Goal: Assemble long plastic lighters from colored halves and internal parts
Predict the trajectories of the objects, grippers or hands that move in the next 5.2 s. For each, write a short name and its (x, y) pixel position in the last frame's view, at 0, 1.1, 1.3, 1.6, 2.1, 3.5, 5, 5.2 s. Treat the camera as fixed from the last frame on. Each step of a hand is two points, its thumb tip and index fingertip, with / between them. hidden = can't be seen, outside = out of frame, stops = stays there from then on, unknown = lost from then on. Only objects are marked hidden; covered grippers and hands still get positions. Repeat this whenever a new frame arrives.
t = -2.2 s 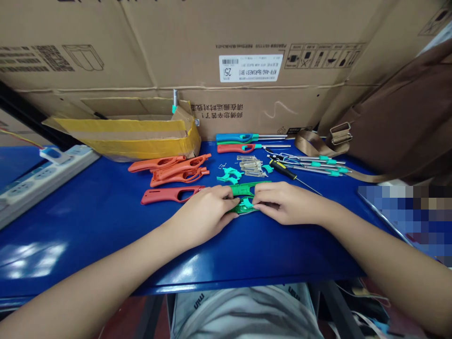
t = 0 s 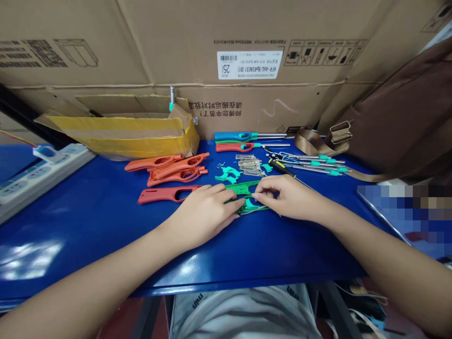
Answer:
left hand: (239, 214)/(242, 205) (240, 215)/(246, 215) (240, 214)/(248, 215) (239, 214)/(248, 215) (241, 214)/(247, 215) (236, 214)/(242, 213) (231, 183)/(235, 180) (245, 175)/(249, 172)
right hand: (253, 195)/(259, 202) (269, 206)/(266, 209) (267, 203)/(267, 206) (267, 204)/(268, 207) (261, 207)/(268, 207) (254, 205)/(263, 208) (250, 206)/(268, 205) (250, 205)/(267, 205)

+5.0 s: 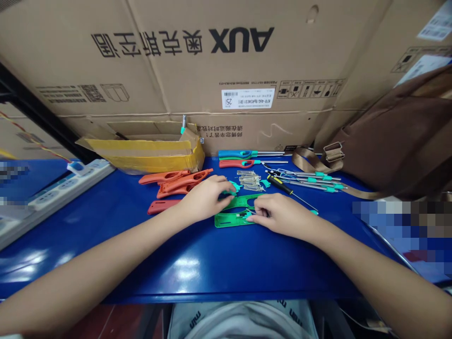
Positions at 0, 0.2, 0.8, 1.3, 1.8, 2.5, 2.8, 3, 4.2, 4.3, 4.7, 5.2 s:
small clear gas tank: hidden hidden hidden (236, 202) (234, 209) (233, 211) (234, 212) stops
left hand: (232, 197)/(236, 194) (245, 190)/(249, 187) (248, 185)/(248, 184) (230, 195)/(223, 210) (231, 202)/(220, 223) (237, 202)/(222, 224) (238, 204)/(222, 225) (238, 204)/(222, 225) (237, 203)/(223, 226) stops
right hand: (249, 219)/(266, 219) (249, 218)/(264, 219) (250, 218)/(266, 219) (250, 218)/(267, 220) (248, 215)/(251, 216) (247, 216)/(249, 216) (247, 216)/(248, 217) (246, 216)/(248, 217) (245, 213)/(249, 213) stops

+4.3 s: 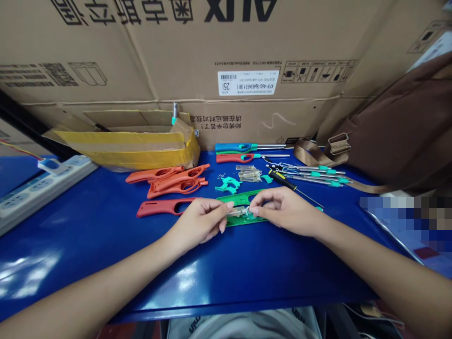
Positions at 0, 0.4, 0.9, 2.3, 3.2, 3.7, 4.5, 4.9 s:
small clear gas tank: (237, 212) (237, 212) (238, 214) (237, 211) (236, 210) (230, 217) stops
left hand: (239, 203)/(224, 229) (239, 203)/(224, 228) (242, 204)/(227, 229) (239, 203)/(227, 230) (236, 203)/(227, 229) (227, 207)/(219, 225) (226, 222)/(228, 220) (226, 222)/(231, 222)
right hand: (247, 213)/(251, 213) (245, 211)/(251, 213) (248, 210)/(251, 216) (244, 213)/(250, 216) (245, 208)/(250, 215) (250, 220)/(244, 205) (250, 225)/(241, 208) (251, 220)/(242, 209)

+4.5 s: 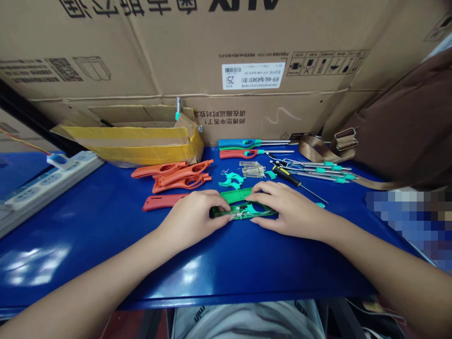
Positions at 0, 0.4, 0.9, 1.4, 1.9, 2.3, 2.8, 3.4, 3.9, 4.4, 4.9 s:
small clear gas tank: (234, 213) (234, 212) (235, 213) (235, 213) (235, 214) (234, 214) (234, 217) (236, 220) (236, 220) (235, 221) (239, 222)
left hand: (230, 216)/(232, 214) (230, 216)/(234, 216) (232, 217)/(236, 212) (235, 216)/(245, 217) (235, 216)/(244, 217) (233, 218)/(234, 213) (236, 224)/(238, 212) (237, 227)/(239, 219) (240, 228)/(242, 220) (241, 227)/(242, 218) (235, 222)/(240, 224)
right hand: (254, 220)/(245, 203) (255, 215)/(246, 204) (260, 212)/(249, 206) (262, 212)/(250, 207) (261, 212)/(250, 208) (253, 214)/(244, 209) (251, 213)/(246, 209) (251, 218)/(250, 214) (251, 214)/(252, 216) (258, 205)/(257, 209) (260, 215)/(262, 218)

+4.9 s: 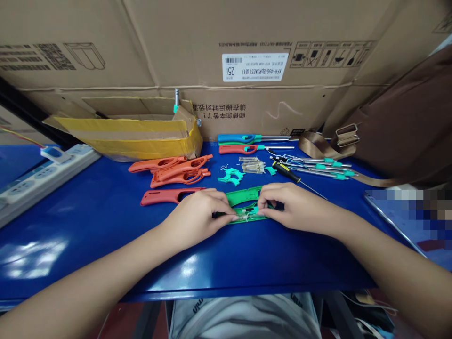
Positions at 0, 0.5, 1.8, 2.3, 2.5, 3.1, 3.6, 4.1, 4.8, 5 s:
left hand: (234, 218)/(239, 219) (237, 227)/(238, 218) (240, 226)/(236, 226) (241, 228)/(237, 222) (235, 221)/(236, 218) (226, 227)/(233, 215) (224, 225)/(231, 210) (233, 203)/(242, 193) (235, 208)/(238, 201) (236, 205)/(240, 203)
right hand: (259, 211)/(261, 214) (262, 216)/(268, 216) (254, 223)/(250, 220) (255, 226)/(252, 218) (259, 220)/(253, 212) (255, 224)/(245, 216) (264, 200)/(259, 199) (266, 194)/(260, 193) (263, 196)/(248, 196) (262, 198)/(252, 194)

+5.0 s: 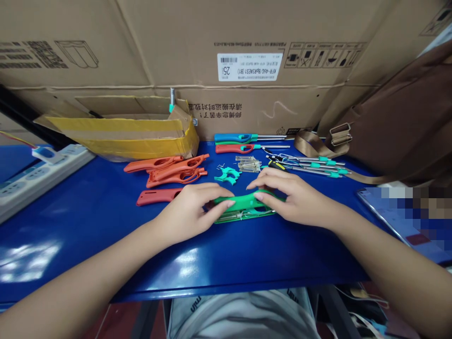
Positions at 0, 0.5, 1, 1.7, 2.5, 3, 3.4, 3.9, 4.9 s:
green lighter half with teal trigger and metal nozzle: (243, 215) (243, 215) (243, 218) (242, 219) (242, 215) (241, 210) (241, 212) (239, 203) (237, 209)
green lighter cover half: (242, 202) (243, 205) (242, 210) (241, 212) (241, 209) (241, 206) (241, 208) (239, 199) (238, 204)
left hand: (232, 203)/(236, 202) (235, 212)/(237, 199) (232, 220)/(234, 211) (229, 222)/(232, 213) (230, 219)/(232, 209) (233, 216)/(233, 208) (235, 216)/(234, 215) (232, 210)/(229, 211) (232, 199)/(229, 210)
right hand: (257, 197)/(247, 192) (256, 213)/(247, 197) (257, 214)/(245, 201) (255, 218)/(246, 206) (257, 217)/(246, 207) (254, 213)/(245, 210) (252, 214)/(247, 212) (260, 203)/(257, 203) (251, 212)/(239, 204)

